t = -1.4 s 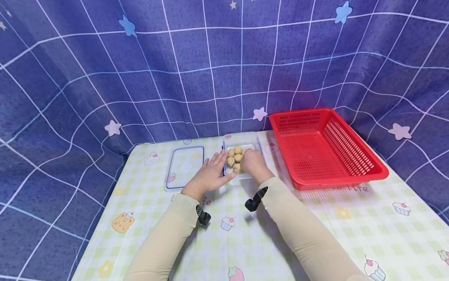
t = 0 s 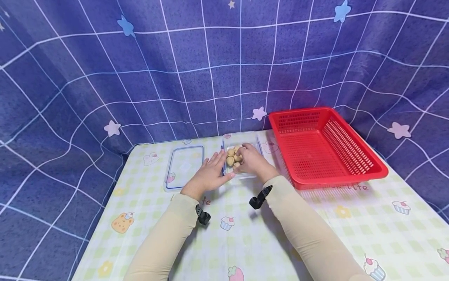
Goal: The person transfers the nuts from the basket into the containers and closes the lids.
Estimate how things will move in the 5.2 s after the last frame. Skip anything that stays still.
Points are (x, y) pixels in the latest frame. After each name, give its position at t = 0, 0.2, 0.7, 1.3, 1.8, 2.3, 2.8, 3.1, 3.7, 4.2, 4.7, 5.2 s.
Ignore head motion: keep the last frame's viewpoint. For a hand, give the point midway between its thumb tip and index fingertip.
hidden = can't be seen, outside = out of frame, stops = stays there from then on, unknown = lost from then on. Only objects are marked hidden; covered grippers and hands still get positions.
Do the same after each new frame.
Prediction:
clear plastic lid with blue rim: (184, 167) (184, 167) (184, 167) (184, 167) (184, 167) (184, 167) (184, 167) (186, 167) (184, 168) (187, 161) (195, 157) (209, 153)
right hand: (231, 162) (232, 160) (241, 147) (249, 161) (237, 145) (203, 146) (201, 153) (200, 160) (199, 156) (204, 147) (213, 145) (225, 144)

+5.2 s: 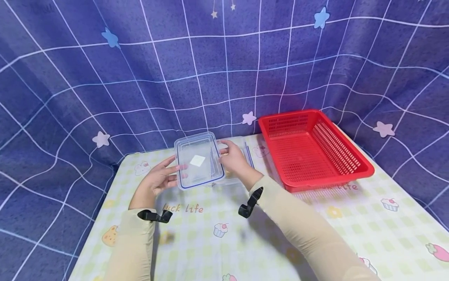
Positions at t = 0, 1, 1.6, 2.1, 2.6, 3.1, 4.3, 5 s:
clear plastic lid with blue rim: (199, 160) (207, 151) (207, 143) (209, 143) (218, 152) (216, 158) (225, 153) (230, 153)
left hand: (173, 161) (182, 151) (183, 146) (190, 152) (191, 156) (191, 154) (198, 149) (205, 150)
right hand: (215, 150) (230, 147) (234, 144) (234, 142) (231, 147) (229, 154) (239, 145) (242, 145)

